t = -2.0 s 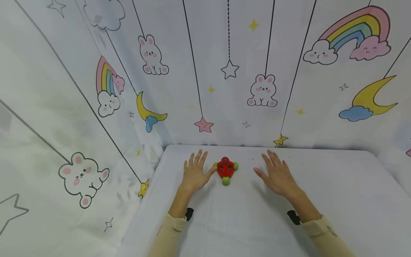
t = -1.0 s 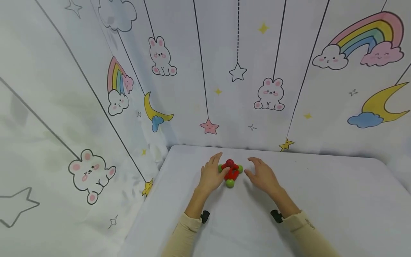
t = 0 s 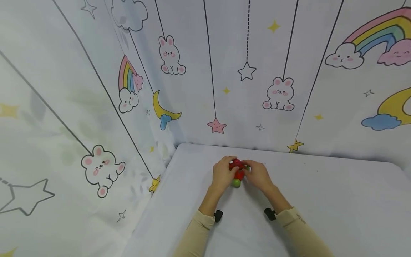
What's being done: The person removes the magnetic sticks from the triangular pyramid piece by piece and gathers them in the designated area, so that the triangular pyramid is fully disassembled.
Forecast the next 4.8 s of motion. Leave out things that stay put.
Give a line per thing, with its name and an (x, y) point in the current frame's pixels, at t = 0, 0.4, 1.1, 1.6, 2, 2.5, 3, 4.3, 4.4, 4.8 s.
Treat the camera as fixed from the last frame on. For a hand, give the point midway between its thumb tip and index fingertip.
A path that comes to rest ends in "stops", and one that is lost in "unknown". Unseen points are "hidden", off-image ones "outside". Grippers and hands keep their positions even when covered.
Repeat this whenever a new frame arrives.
red magnetic ball: (236, 163) (237, 163) (237, 165) (237, 164) (234, 163) (228, 162) (221, 163) (223, 171) stops
red magnetic stick: hidden hidden hidden (237, 175) (235, 174) (232, 173) (228, 172) (231, 177) stops
left hand: (239, 163) (240, 164) (241, 165) (239, 164) (236, 164) (230, 163) (224, 164) (222, 171) (223, 171) (222, 167)
right hand: (244, 167) (243, 167) (243, 167) (249, 166) (253, 167) (260, 167) (266, 170) (274, 177) (274, 176) (266, 167)

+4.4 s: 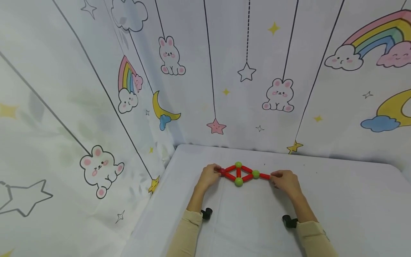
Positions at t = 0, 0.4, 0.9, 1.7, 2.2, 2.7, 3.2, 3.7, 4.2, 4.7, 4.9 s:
right hand: (274, 177) (265, 168) (246, 167) (234, 170) (232, 173) (231, 175) stops

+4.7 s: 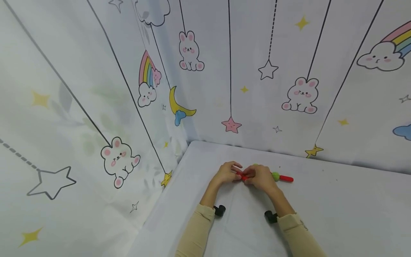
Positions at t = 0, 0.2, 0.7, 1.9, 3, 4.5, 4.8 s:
red magnetic ball: (239, 174) (238, 174) (231, 165) (216, 157) (216, 157) hidden (215, 157)
left hand: (243, 173) (242, 173) (234, 163) (216, 155) (218, 155) (226, 155) (236, 161)
right hand: (246, 178) (245, 178) (247, 178) (248, 179) (261, 177) stops

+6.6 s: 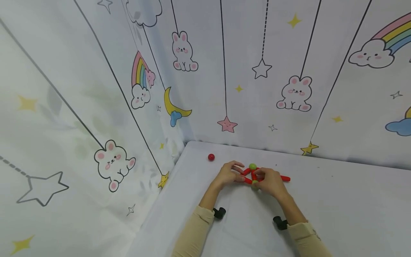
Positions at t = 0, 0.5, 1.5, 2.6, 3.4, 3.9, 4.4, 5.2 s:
red magnetic stick: (248, 181) (237, 170) (220, 171) (203, 168) stops
left hand: (246, 173) (235, 164) (215, 163) (198, 163) (198, 159) (217, 158) (240, 166) (246, 174)
right hand: (256, 180) (258, 181) (258, 181) (258, 181) (258, 177) (260, 166) (257, 165) (252, 167)

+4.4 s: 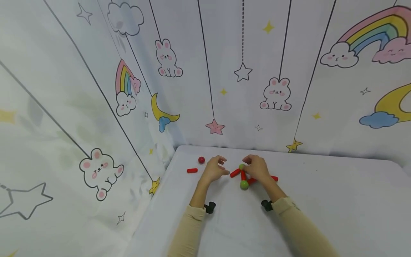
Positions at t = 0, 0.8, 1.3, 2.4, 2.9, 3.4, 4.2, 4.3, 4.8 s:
red magnetic stick: (235, 173) (235, 174) (234, 173) (229, 171) (229, 171) (228, 171) (217, 169) (215, 171) (198, 174)
left hand: (229, 167) (235, 174) (231, 171) (226, 167) (225, 166) (223, 166) (213, 166) (211, 166) (192, 169)
right hand: (245, 164) (241, 167) (240, 168) (237, 171) (237, 171) (236, 171) (242, 167) stops

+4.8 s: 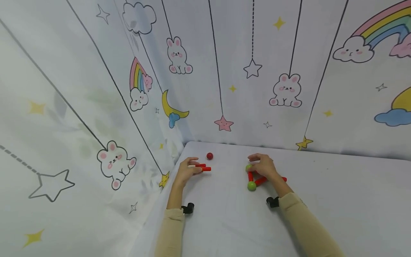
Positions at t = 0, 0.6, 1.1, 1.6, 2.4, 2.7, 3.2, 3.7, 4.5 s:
green magnetic ball: (252, 186) (251, 187) (251, 186) (251, 186) (251, 186) (251, 186) (251, 186) (246, 183) (244, 182)
left hand: (201, 164) (195, 165) (194, 165) (194, 164) (203, 160) (213, 162) (233, 166) (247, 175) (248, 175)
right hand: (250, 164) (250, 165) (250, 165) (250, 165) (261, 166) (260, 169) (255, 178) (253, 178) (249, 177)

